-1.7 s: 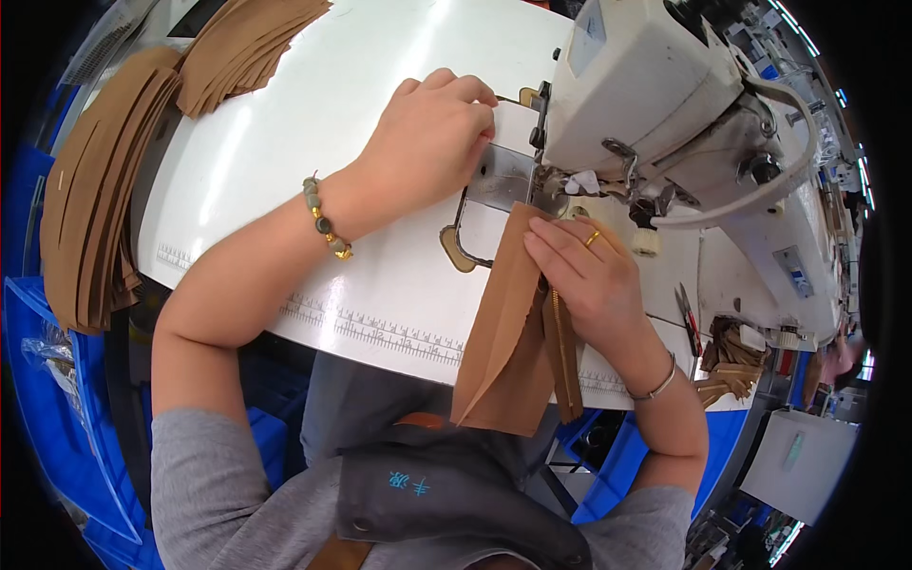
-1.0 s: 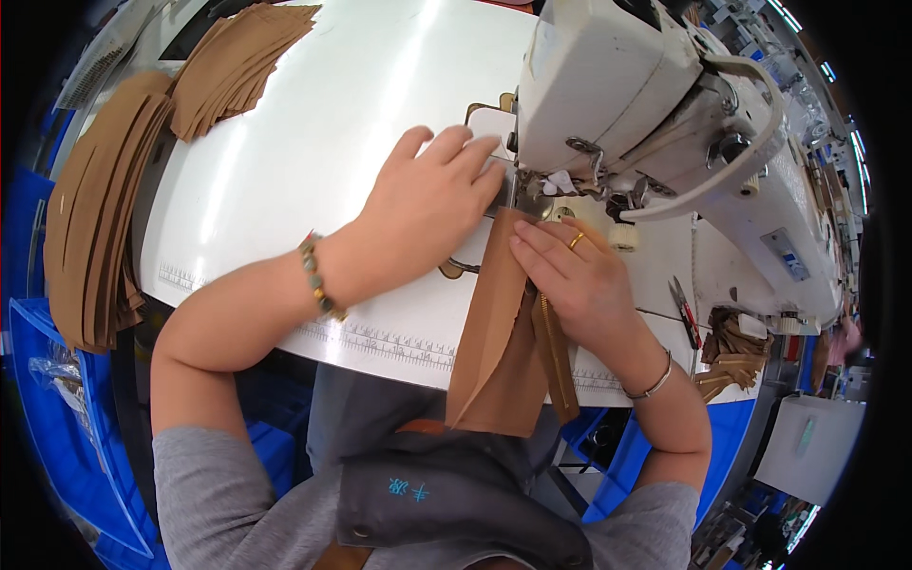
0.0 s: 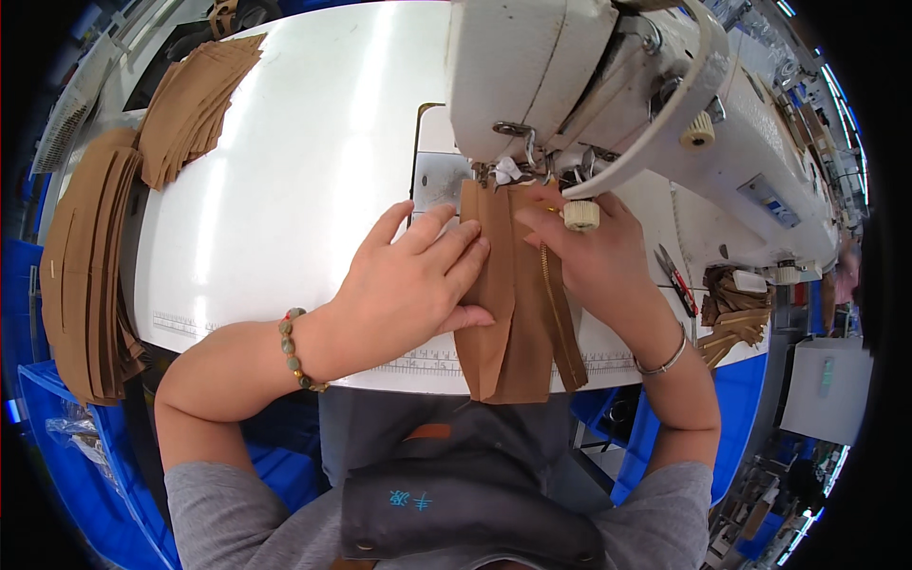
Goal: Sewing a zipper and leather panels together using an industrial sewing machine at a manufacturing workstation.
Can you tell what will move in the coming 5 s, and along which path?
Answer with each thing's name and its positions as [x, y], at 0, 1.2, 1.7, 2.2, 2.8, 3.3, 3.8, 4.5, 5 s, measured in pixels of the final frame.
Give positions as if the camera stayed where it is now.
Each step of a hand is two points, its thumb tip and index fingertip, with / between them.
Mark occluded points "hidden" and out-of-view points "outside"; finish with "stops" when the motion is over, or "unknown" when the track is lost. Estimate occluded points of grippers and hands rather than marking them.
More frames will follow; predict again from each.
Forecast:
brown zipper with gold teeth: [553, 296] [544, 302] [505, 291] [492, 287] [491, 290] [494, 290] [494, 289] [501, 286] [484, 277]
left hand: [476, 316]/[475, 234] [477, 324]/[481, 244] [475, 339]/[472, 249] [475, 330]/[468, 226] [472, 326]/[463, 222] [470, 327]/[465, 230] [476, 327]/[464, 219] [487, 324]/[478, 216] [471, 344]/[477, 237]
right hand: [549, 234]/[519, 203] [559, 261]/[537, 240] [512, 264]/[490, 236] [504, 268]/[501, 244] [498, 252]/[489, 232] [508, 270]/[490, 232] [509, 269]/[487, 226] [521, 266]/[502, 224] [503, 304]/[493, 283]

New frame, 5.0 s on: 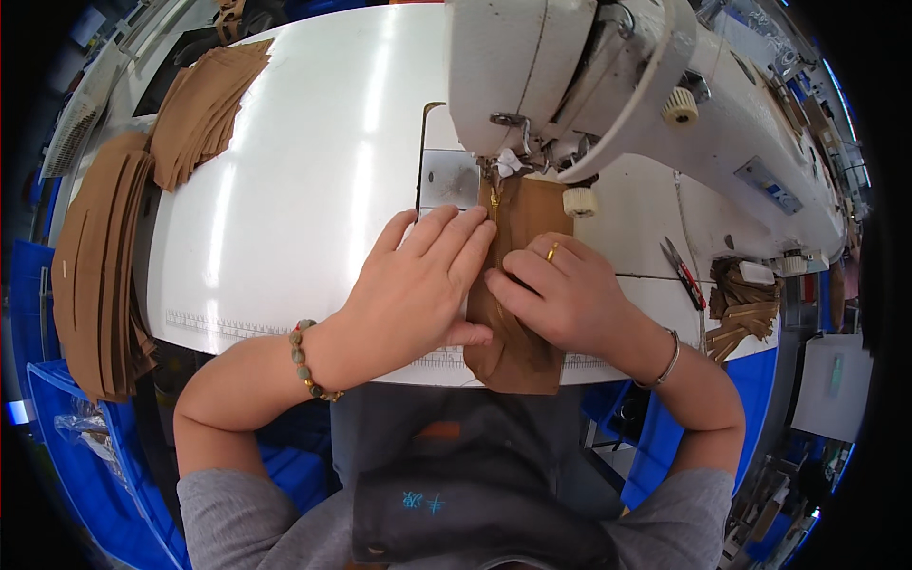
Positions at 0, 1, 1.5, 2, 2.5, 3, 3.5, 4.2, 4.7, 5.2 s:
brown fabric pocket lining: [520, 285] [519, 272] [526, 272] [526, 295] [519, 288] [526, 284] [520, 283] [537, 364] hidden hidden
brown leather panel with slot: [86, 264] [86, 264] [86, 264] [86, 264] [86, 264] [83, 266] [96, 239] [431, 335] [461, 344] [454, 340]
left hand: [479, 338]/[484, 232] [453, 347]/[471, 316] [472, 362]/[494, 325] [479, 387]/[495, 336] [379, 372]/[373, 337] [102, 276]/[95, 263] [107, 245]/[100, 197] [470, 414]/[526, 328] [481, 289]/[485, 212] [484, 264]/[487, 202]
right hand: [510, 298]/[500, 277] [477, 388]/[475, 382] [491, 396]/[494, 385] [483, 295]/[483, 218] [493, 340]/[488, 219] [497, 330]/[495, 214] [490, 331]/[494, 214] [488, 304]/[491, 230] [498, 310]/[494, 228] [497, 311]/[498, 228]

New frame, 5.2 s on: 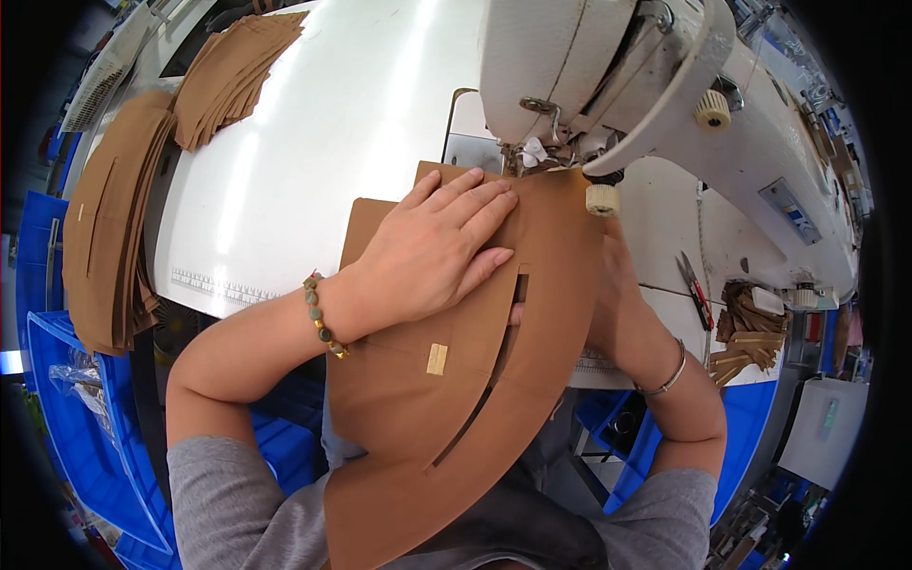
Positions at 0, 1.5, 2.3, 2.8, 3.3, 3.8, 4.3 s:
brown fabric pocket lining: hidden [585, 297] [583, 300] [583, 299] [576, 325] [569, 350] [569, 354]
brown leather panel with slot: [459, 328] [453, 278] [447, 273] [447, 271] [447, 270] [450, 266] [455, 266]
left hand: [498, 254]/[508, 192] [480, 241]/[497, 188] [483, 230]/[502, 187] [484, 226]/[504, 185] [492, 236]/[502, 194] [497, 257]/[499, 193] [497, 253]/[503, 189]
right hand: [505, 304]/[517, 221] [494, 315]/[512, 217] [496, 318]/[515, 210] [495, 314]/[515, 210] [582, 253]/[582, 216] [510, 277]/[522, 206] [510, 276]/[522, 203]

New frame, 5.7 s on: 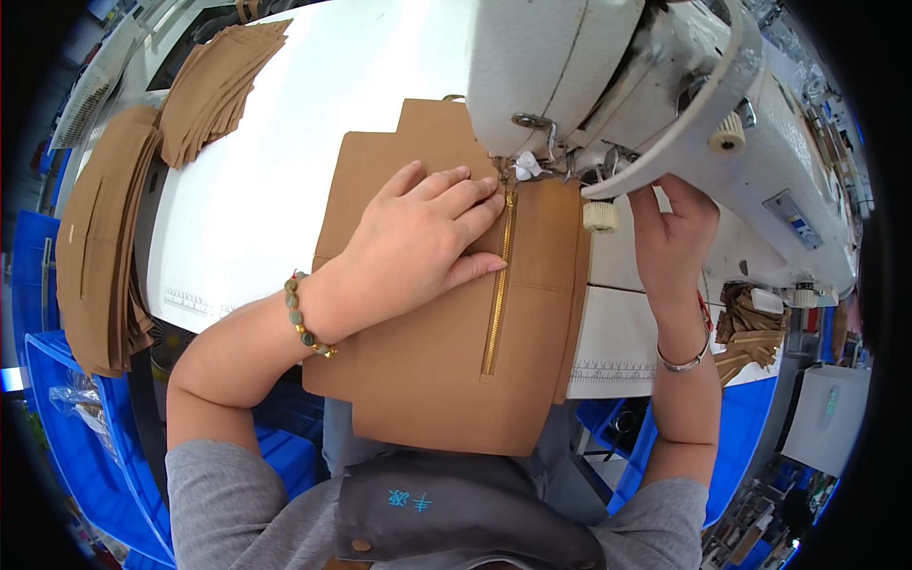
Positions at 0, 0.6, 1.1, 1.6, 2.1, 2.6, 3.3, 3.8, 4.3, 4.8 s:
brown fabric pocket lining: [576, 328] [569, 356] [567, 360] [568, 360] [569, 351] [570, 346] [570, 340] [544, 330] [544, 311] [542, 315]
brown zipper with gold teeth: [500, 281] [501, 284] [500, 282] [499, 279] [502, 264] [504, 254] [504, 247] [509, 223] stops
brown leather panel with slot: [449, 282] [449, 282] [447, 282] [446, 280] [448, 267] [449, 261] [454, 256] [451, 251] stops
left hand: [494, 262]/[497, 197] [488, 287]/[489, 204] [484, 294]/[494, 214] [488, 292]/[497, 210] [491, 275]/[495, 195] [490, 266]/[494, 190] [482, 293]/[488, 206] [445, 336]/[448, 316] [449, 322]/[435, 325] [452, 327]/[447, 319]
right hand: [620, 172]/[622, 162] [508, 275]/[517, 218] [503, 280]/[516, 228] [505, 283]/[511, 214] [507, 267]/[514, 197] [509, 258]/[517, 193] [526, 248]/[533, 198] [558, 351]/[568, 344] [500, 369]/[495, 347] [502, 377]/[488, 349]

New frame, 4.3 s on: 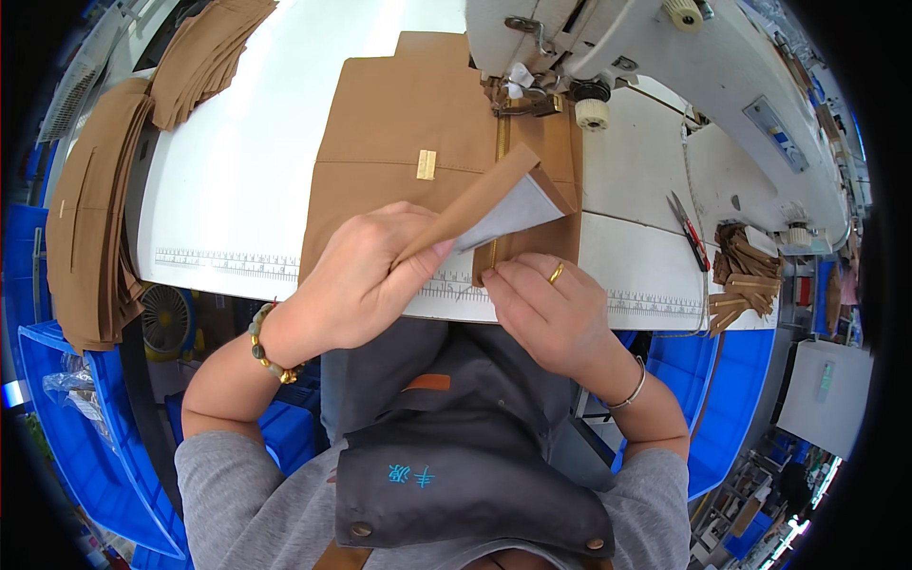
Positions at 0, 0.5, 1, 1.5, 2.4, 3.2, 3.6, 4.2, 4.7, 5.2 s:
brown fabric pocket lining: [542, 239] [540, 243] [539, 241] [542, 256] [576, 208] [577, 213] [578, 209] [577, 171] hidden hidden
brown zipper with gold teeth: [503, 142] [503, 148] [499, 161] [499, 168] [502, 176] [503, 176] [504, 176] [502, 171] [502, 134] [502, 127]
brown leather panel with slot: [445, 174] [444, 173] [443, 172] [442, 171] [450, 178] [448, 180] [448, 181] [449, 175] [456, 139] [455, 129]
left hand: [448, 241]/[433, 253] [451, 246]/[444, 246] [448, 249]/[444, 244] [451, 280]/[460, 243] [468, 330]/[494, 280] [484, 350]/[488, 286] [465, 312]/[478, 264] [474, 286]/[488, 178] [479, 229]/[486, 129] [476, 249]/[483, 184]
right hand: [500, 302]/[495, 276] [503, 311]/[487, 278] [502, 302]/[497, 277] [501, 319]/[488, 284] [489, 341]/[479, 312] [559, 307]/[561, 285] [511, 320]/[496, 282] [505, 307]/[508, 220] [500, 251]/[504, 164] [507, 262]/[510, 200]

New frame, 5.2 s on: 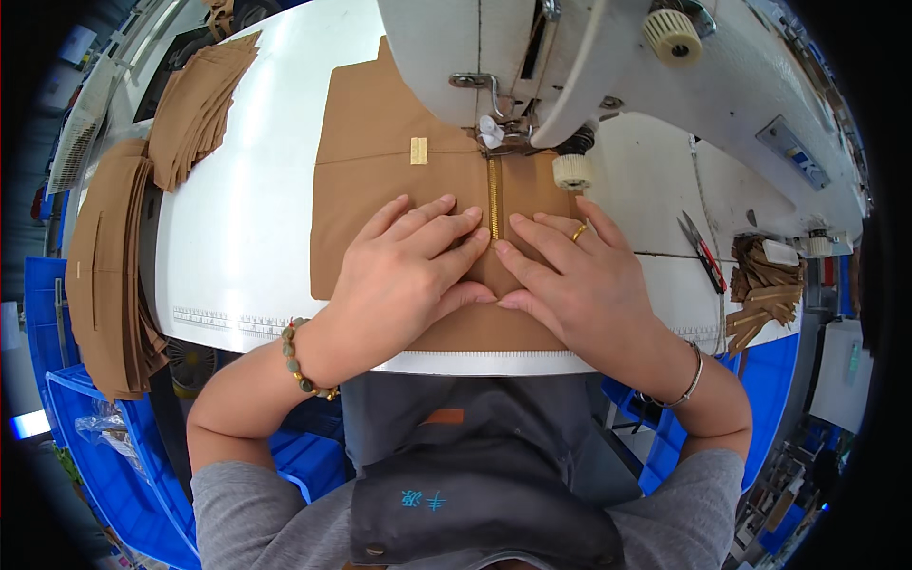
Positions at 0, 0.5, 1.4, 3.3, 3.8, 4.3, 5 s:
brown fabric pocket lining: hidden hidden hidden [648, 258] [573, 251] [575, 250] [616, 237]
brown zipper with gold teeth: [493, 168] [495, 168] hidden [593, 172] [589, 170] [586, 170] [586, 162]
brown leather panel with slot: [445, 174] [447, 142] [444, 133] [593, 163] [572, 153] [576, 150] [580, 141]
left hand: [478, 297]/[480, 229] [479, 242]/[481, 175] [485, 245]/[478, 180] [474, 240]/[472, 176] [452, 228]/[473, 185] [465, 225]/[476, 186] [516, 203]/[537, 166]
right hand: [511, 306]/[508, 245] [504, 251]/[507, 196] [507, 238]/[506, 187] [503, 256]/[521, 243] unknown

